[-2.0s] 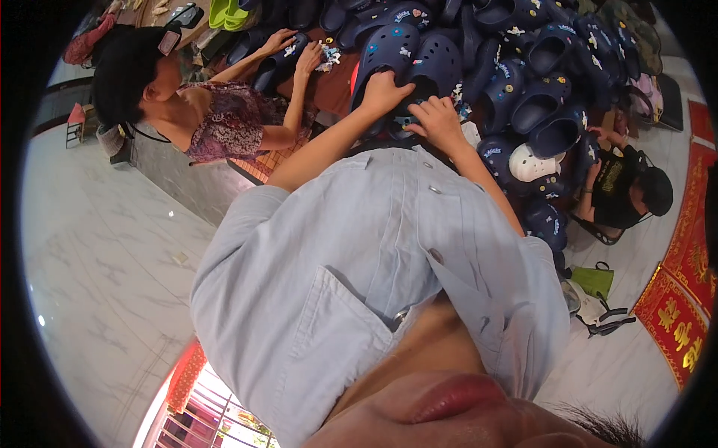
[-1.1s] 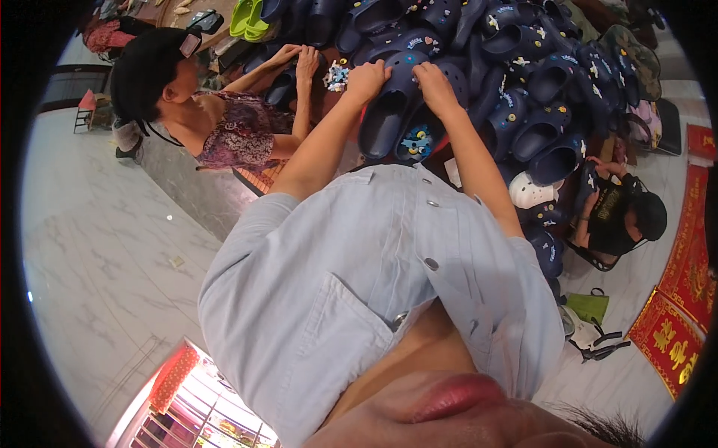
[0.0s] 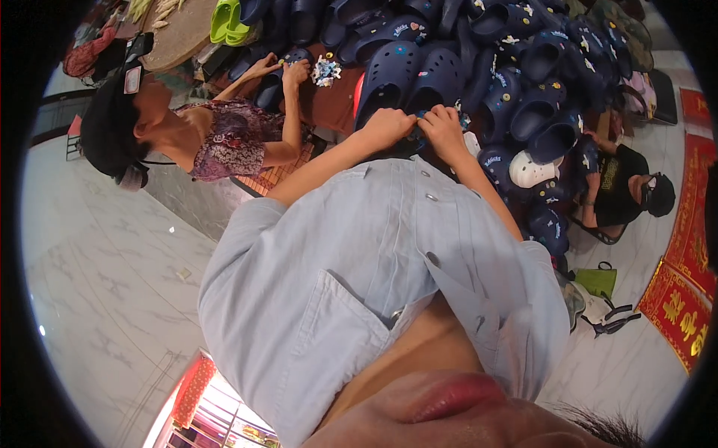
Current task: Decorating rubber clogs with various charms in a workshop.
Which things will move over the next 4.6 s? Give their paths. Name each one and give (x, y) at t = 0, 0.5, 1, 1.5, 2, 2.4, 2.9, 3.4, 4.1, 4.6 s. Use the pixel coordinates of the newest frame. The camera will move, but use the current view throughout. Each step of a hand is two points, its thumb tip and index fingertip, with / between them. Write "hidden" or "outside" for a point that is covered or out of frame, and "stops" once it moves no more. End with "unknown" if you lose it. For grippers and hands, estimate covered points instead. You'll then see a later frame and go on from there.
navy rubber clog: (385, 83) (382, 101) (383, 97) (386, 90) stops
navy rubber clog with charms inside: (435, 87) (435, 108) (428, 111) (430, 104) (435, 93) stops
left hand: (412, 129)/(408, 125) (414, 55)/(397, 49) (410, 52)/(392, 47) (406, 48)/(393, 46) (397, 44)/(391, 46) (403, 93)/(404, 92) (409, 131)/(414, 127) (407, 139)/(419, 124) (404, 139)/(413, 122) (391, 116)/(397, 107)
right hand: (425, 135)/(423, 124) (412, 79)/(433, 63) (410, 80)/(426, 60) (418, 72)/(419, 60) (437, 61)/(432, 63) (430, 121)/(431, 116) (424, 131)/(427, 129) (423, 136)/(425, 132) (422, 135)/(423, 122) (414, 141)/(413, 123)

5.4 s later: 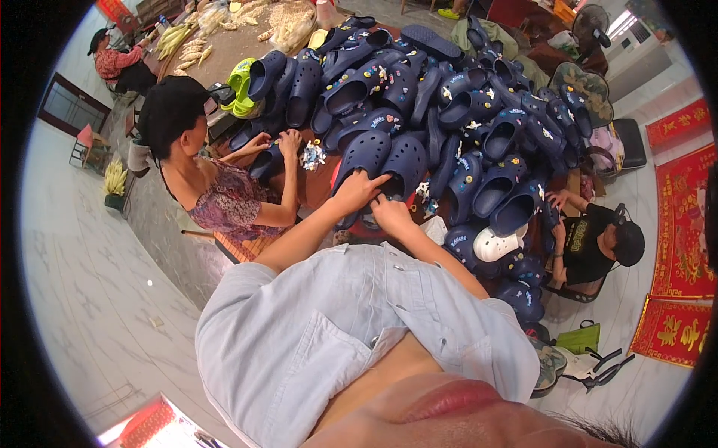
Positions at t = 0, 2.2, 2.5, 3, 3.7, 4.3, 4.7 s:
left hand: (377, 192)/(390, 176) (381, 191)/(383, 183) (380, 191)/(381, 184) (379, 194)/(380, 183) (377, 191)/(379, 181) (377, 210)/(384, 185) (369, 218)/(380, 190)
right hand: (379, 212)/(379, 206) (388, 205)/(386, 197) (392, 197)/(394, 190) (412, 184)/(417, 182) (397, 194)/(402, 189) (388, 214)/(386, 204) (386, 216)/(385, 213)

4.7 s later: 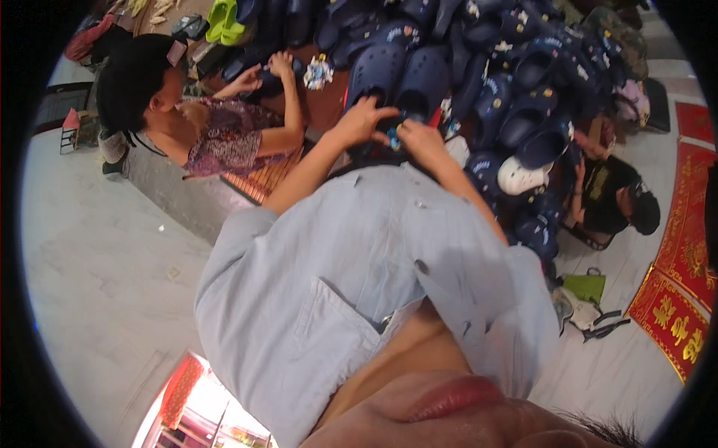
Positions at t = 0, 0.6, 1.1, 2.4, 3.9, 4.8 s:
blue lettering charm: hidden hidden hidden (421, 107) (433, 75) (430, 66)
left hand: (386, 144)/(399, 113) (386, 146)/(397, 118) (384, 146)/(397, 118) (402, 131)/(410, 107) (397, 115)/(402, 105) (395, 116)/(401, 106)
right hand: (406, 141)/(404, 137) (404, 141)/(403, 135) (406, 136)/(402, 128) (424, 117)/(420, 111) (435, 85)/(438, 75) (434, 71)/(435, 66)

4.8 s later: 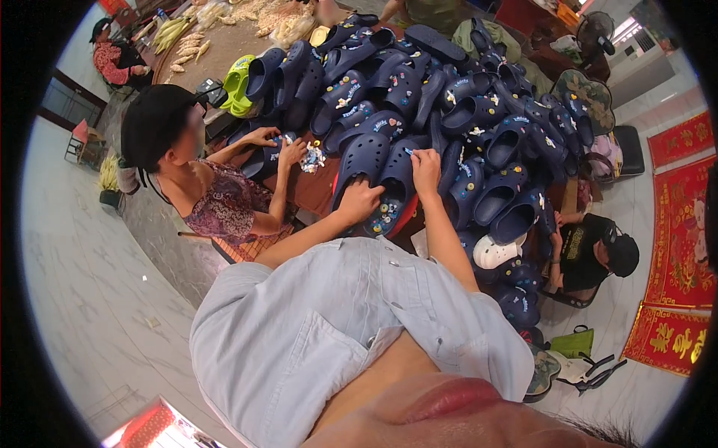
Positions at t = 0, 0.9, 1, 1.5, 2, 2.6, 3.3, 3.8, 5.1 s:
right hand: (414, 157)/(415, 153) (420, 169)/(420, 161) (420, 170)/(420, 161) (421, 173)/(419, 160) (424, 173)/(419, 160) (426, 172)/(427, 160) (422, 168)/(426, 163) (390, 211)/(386, 204) (393, 216)/(398, 204)

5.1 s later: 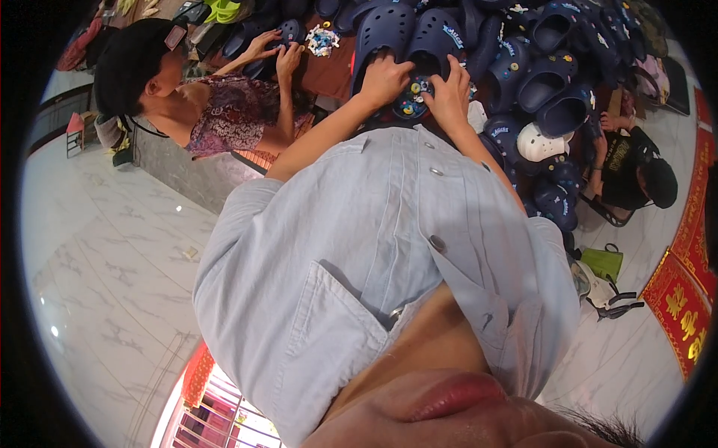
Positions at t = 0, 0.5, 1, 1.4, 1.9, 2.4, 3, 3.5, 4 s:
navy rubber clog with charms inside: (432, 56) (432, 56) (432, 56) (432, 56) (432, 56) (431, 57) (451, 54) (457, 52) (437, 56)
small white charm: hidden hidden (462, 67) (458, 54) (452, 38) (435, 19) (438, 16) (440, 19) (434, 16)
right hand: (427, 95)/(432, 82) (430, 89)/(434, 82) (440, 80)/(443, 74) (426, 87)/(429, 76) (450, 44)/(454, 40) (441, 15)/(435, 9) (446, 10)/outside (449, 15)/(442, 6) (442, 14)/(439, 4)

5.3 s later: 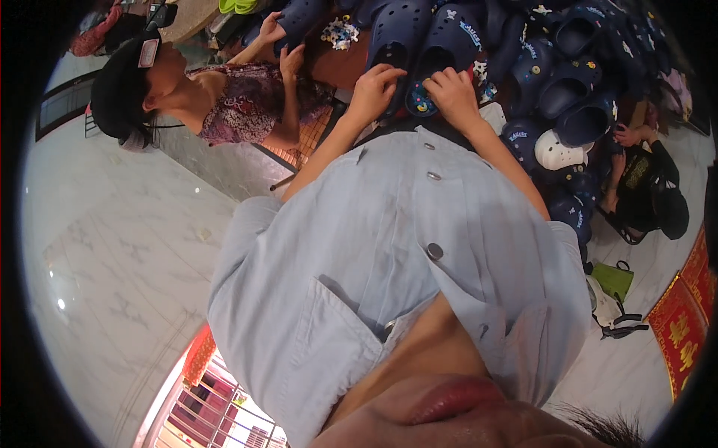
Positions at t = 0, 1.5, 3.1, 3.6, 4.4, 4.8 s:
left hand: (393, 83)/(405, 73) (418, 74)/(426, 63) (424, 76)/(431, 65) (425, 78)/(432, 66) (421, 80)/(432, 67) (399, 74)/(410, 62)
right hand: (435, 93)/(429, 87) (475, 54)/(479, 50) (468, 59)/(472, 44) (470, 57)/(457, 14) (450, 61)/(462, 37) (457, 56)/(457, 30)

